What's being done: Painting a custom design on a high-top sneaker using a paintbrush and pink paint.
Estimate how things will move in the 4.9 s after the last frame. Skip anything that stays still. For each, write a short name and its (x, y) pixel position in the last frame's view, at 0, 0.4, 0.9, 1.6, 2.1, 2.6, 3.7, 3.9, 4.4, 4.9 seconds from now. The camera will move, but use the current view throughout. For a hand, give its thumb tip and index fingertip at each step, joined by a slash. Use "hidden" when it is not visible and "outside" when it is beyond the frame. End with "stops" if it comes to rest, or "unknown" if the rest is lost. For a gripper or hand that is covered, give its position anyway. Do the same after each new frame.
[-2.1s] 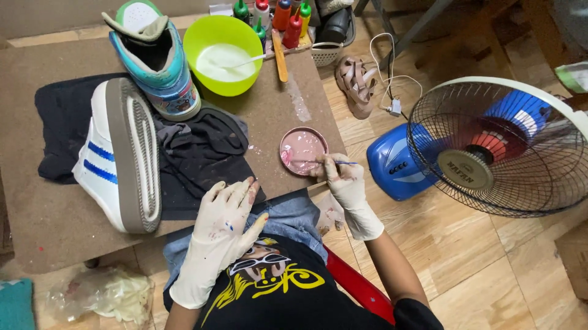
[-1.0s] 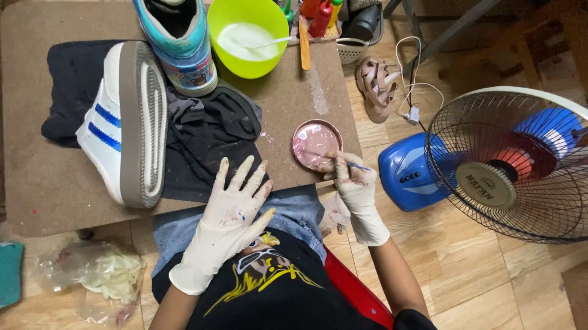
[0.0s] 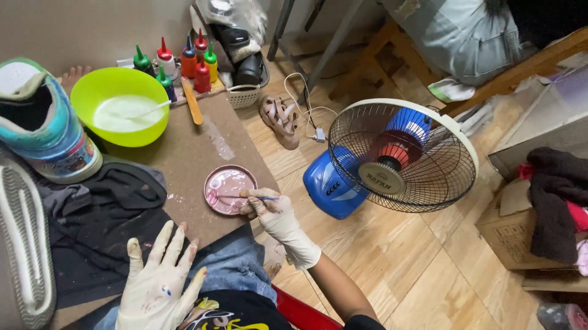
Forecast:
left hand: (202, 279)/(193, 240) (203, 278)/(194, 242) (203, 278)/(196, 247) (208, 277)/(200, 246) (208, 275)/(199, 245) (216, 265)/(205, 234) (226, 268)/(230, 242) (226, 271)/(229, 247) stops

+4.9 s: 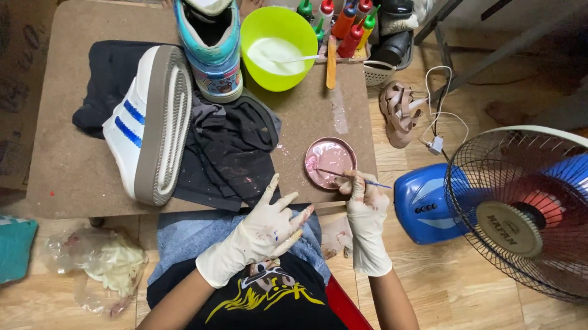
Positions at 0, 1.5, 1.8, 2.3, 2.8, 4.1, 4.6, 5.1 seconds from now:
thin paintbrush with blue end: (352, 178) (345, 176) (347, 175) (392, 166) (345, 179) (340, 180) (340, 176) (340, 173)
left hand: (300, 234)/(309, 213) (297, 231)/(304, 209) (296, 231)/(303, 209) (330, 235)/(343, 207) (290, 240)/(297, 216) unknown
right hand: (357, 174)/(346, 173) (349, 171)/(337, 176) (351, 171)/(340, 176) (393, 163)/(389, 163) (342, 176)/(338, 180) (345, 175)/(336, 180) (339, 170)/(333, 174) (346, 169)/(340, 172)

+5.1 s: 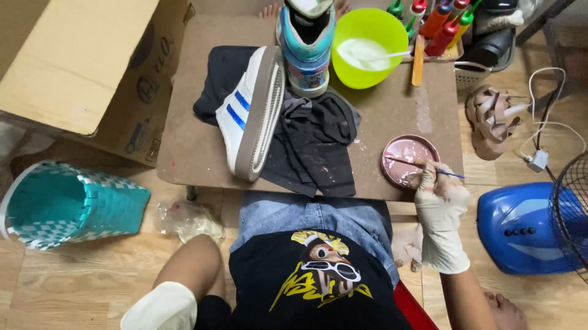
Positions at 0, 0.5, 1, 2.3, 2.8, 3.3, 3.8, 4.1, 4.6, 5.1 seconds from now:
thin paintbrush with blue end: (424, 167) (427, 167) (430, 172) (416, 171) (424, 170) (428, 169) (424, 176) (424, 182) (412, 159) (414, 172)
right hand: (431, 163)/(423, 167) (437, 167)/(427, 170) (429, 167)/(422, 168) (420, 169)/(410, 167) (424, 168)/(417, 165) (431, 166)/(423, 164) (426, 176)/(417, 173) (428, 179)/(418, 177) (417, 160)/(410, 155) (416, 170)/(412, 168)

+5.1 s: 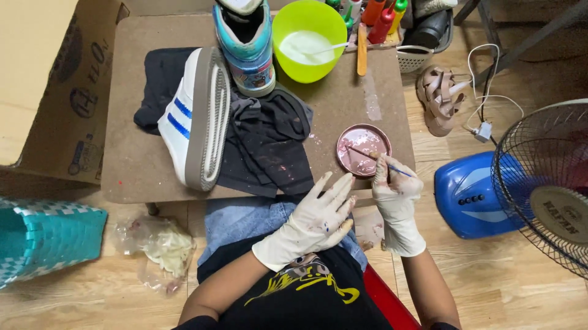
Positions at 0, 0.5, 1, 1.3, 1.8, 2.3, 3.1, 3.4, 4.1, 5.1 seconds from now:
thin paintbrush with blue end: (379, 161) (381, 165) (383, 159) (388, 159) (395, 157) (400, 151) (407, 149) (406, 149) (403, 159) (408, 157)
white slip-on shoe with blue stripes: (197, 117) (197, 117) (197, 117) (197, 117) (197, 117) (212, 120) (160, 64) (153, 75) stops
colorful painted high-top sneaker: (246, 44) (246, 44) (246, 44) (246, 44) (246, 44) (246, 44) (246, 44) (246, 44) (259, 38) (225, 147)
left hand: (353, 220)/(355, 196) (351, 217)/(352, 194) (349, 216)/(349, 192) (332, 204)/(328, 181) (205, 170)/(191, 153) (176, 140)/(194, 129) (166, 79)/(162, 87) (174, 93)/(155, 78) (287, 57)/(270, 32) (173, 172)/(157, 155)
right hand: (380, 159)/(377, 158) (383, 161)/(376, 162) (391, 158)/(381, 163) (393, 155)/(387, 167) (401, 155)/(396, 165) (407, 147)/(401, 164) (414, 148)/(408, 162) (414, 148)/(405, 160) (411, 158)/(405, 161) (414, 157)/(408, 175)

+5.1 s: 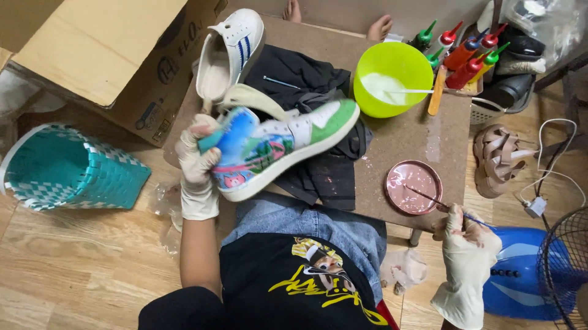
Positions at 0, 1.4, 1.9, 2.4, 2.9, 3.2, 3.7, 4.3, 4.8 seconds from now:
thin paintbrush with blue end: (447, 206) (438, 200) (446, 202) (462, 200) (472, 201) (477, 192) (430, 184) (424, 168) (383, 174)
colorful painted high-top sneaker: (280, 145) (314, 159) (325, 166) (320, 165) (320, 165) (320, 163) (310, 156) (311, 171) (314, 178)
left hand: (220, 153)/(212, 132) (249, 132)/(256, 143) (266, 139)/(277, 152) (259, 140)/(271, 151) (254, 142)/(267, 152) (258, 141)/(270, 149) (254, 136)/(266, 149) (256, 146)/(269, 155) (267, 148)/(277, 163)
right hand: (455, 208)/(442, 224) (442, 202)/(430, 206) (453, 200)/(438, 206) (489, 205)/(471, 209) (503, 208)/(484, 211) (505, 204)/(486, 203) (453, 183)/(436, 191) (450, 168)/(429, 181) (403, 171)/(387, 184)

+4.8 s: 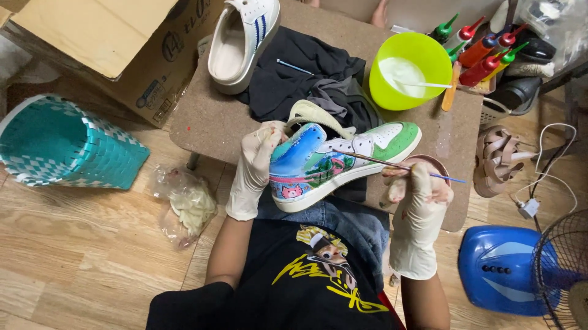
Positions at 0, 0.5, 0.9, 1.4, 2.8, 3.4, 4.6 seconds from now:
thin paintbrush with blue end: (397, 166) (389, 167) (389, 166) (395, 172) (391, 179) (389, 179) (409, 178)
right hand: (418, 164)/(401, 176) (410, 164)/(395, 178) (409, 163)/(394, 177) (414, 168)/(393, 183) (407, 177)/(387, 190) (403, 175)/(385, 188) (418, 172)/(399, 185)

